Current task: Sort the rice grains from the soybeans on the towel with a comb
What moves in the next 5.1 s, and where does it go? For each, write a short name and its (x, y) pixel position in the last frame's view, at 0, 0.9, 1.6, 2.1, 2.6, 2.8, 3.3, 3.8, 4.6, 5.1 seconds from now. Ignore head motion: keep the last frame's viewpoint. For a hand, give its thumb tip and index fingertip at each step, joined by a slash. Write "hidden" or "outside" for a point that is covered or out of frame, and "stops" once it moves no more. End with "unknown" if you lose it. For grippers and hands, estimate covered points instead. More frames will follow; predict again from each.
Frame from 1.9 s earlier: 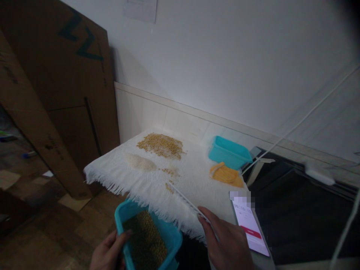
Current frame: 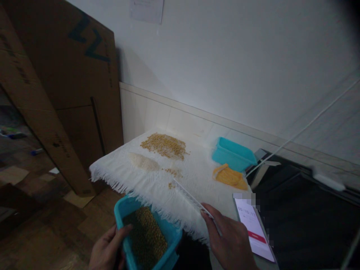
white plastic comb: (195, 202) (185, 201) (189, 181) (188, 182) (187, 186) (186, 191) (180, 197) (180, 198) (181, 174) (182, 182)
teal plastic tub with soybeans: (148, 235) (147, 236) (146, 234) (145, 233) (146, 233) (145, 234) (145, 234) (141, 230) stops
left hand: (134, 223)/(130, 238) (132, 222)/(129, 237) (132, 222)/(127, 237) (130, 222)/(127, 236) (130, 223)/(126, 237) (129, 223)/(126, 238) (129, 222)/(126, 236) (127, 218)/(124, 231) (123, 217)/(120, 232) (124, 217)/(122, 230)
right hand: (209, 217)/(202, 208) (202, 214)/(195, 206) (202, 187)/(198, 184) (200, 187)/(196, 184) (201, 193)/(196, 190) (201, 198)/(196, 194) (194, 204)/(188, 200) (192, 202)/(185, 199) (191, 182)/(187, 180) (193, 188)/(188, 186)

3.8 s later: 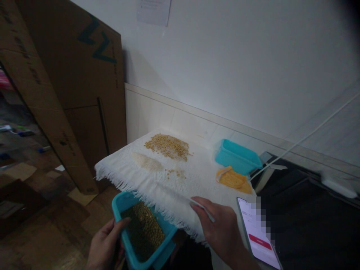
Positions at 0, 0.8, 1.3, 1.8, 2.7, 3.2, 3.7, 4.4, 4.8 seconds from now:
white plastic comb: (184, 200) (185, 176) (186, 183) (184, 181) (179, 192) (188, 175) (188, 174) (180, 176) (180, 181)
left hand: (132, 218)/(128, 231) (128, 217)/(125, 231) (129, 217)/(127, 229) (127, 217)/(124, 231) stops
right hand: (197, 205)/(190, 201) (196, 184)/(192, 182) (197, 190)/(193, 188) (194, 188)/(190, 185) (192, 197)/(187, 196) (198, 182)/(196, 180) (198, 182)/(195, 179) (191, 186)/(188, 183) (191, 186)/(187, 184)

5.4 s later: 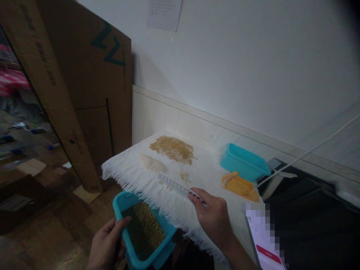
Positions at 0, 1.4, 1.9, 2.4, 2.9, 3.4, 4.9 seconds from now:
white plastic comb: (181, 190) (200, 183) (199, 184) (199, 185) (198, 190) (201, 194) (191, 201)
teal plastic tub with soybeans: (145, 229) (146, 229) (146, 229) (147, 229) (147, 229) (146, 230) (153, 234)
left hand: (130, 216)/(128, 230) (132, 218)/(129, 232) (133, 218)/(129, 231) (133, 219)/(129, 231) (132, 218)/(129, 233) (132, 219)/(129, 233) (139, 220)/(136, 234)
right hand: (193, 194)/(188, 191) (212, 190)/(209, 187) (212, 190)/(208, 188) (214, 190)/(209, 188) (212, 194)/(208, 191) (216, 201)/(211, 197) (206, 205)/(200, 201)

